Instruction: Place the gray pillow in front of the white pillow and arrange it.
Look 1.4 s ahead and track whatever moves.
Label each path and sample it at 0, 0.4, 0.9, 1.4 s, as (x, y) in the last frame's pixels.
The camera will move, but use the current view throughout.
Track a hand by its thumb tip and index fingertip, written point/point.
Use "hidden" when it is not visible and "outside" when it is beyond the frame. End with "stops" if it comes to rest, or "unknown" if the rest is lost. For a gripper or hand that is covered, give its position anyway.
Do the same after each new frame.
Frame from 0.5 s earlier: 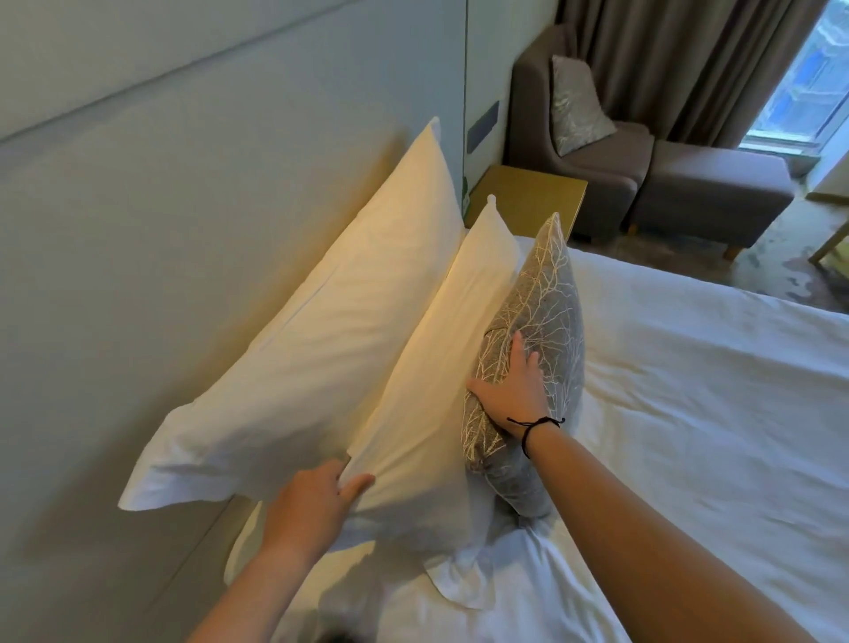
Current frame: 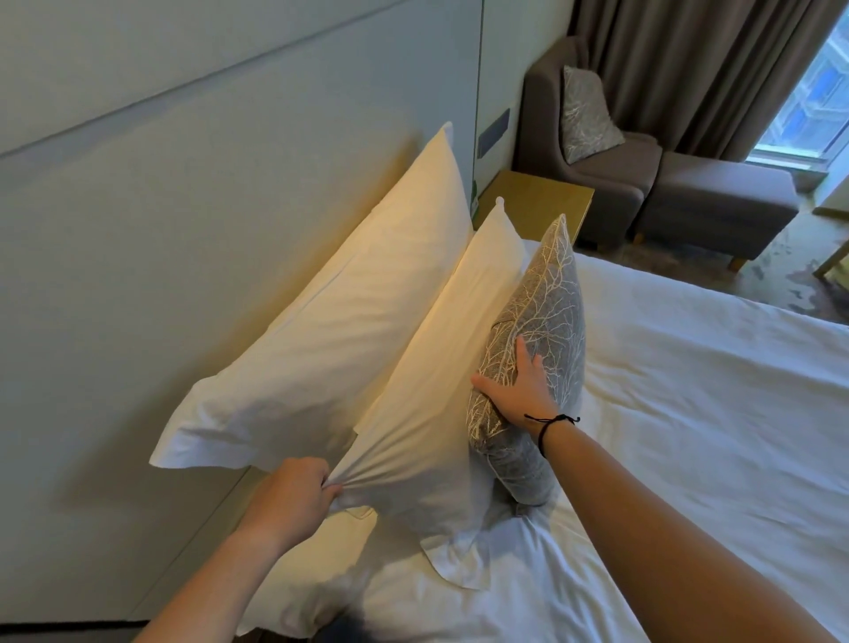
white pillow: (342, 331) (342, 331) (346, 325) (323, 339)
gray patterned pillow: (536, 355) (541, 357) (537, 360) (520, 364)
left hand: (339, 480)/(312, 498) (359, 468)/(339, 452) (243, 420)/(222, 373) (188, 426)/(168, 450)
right hand: (468, 376)/(519, 335) (477, 369)/(518, 338) (504, 398)/(540, 372) (489, 391)/(529, 375)

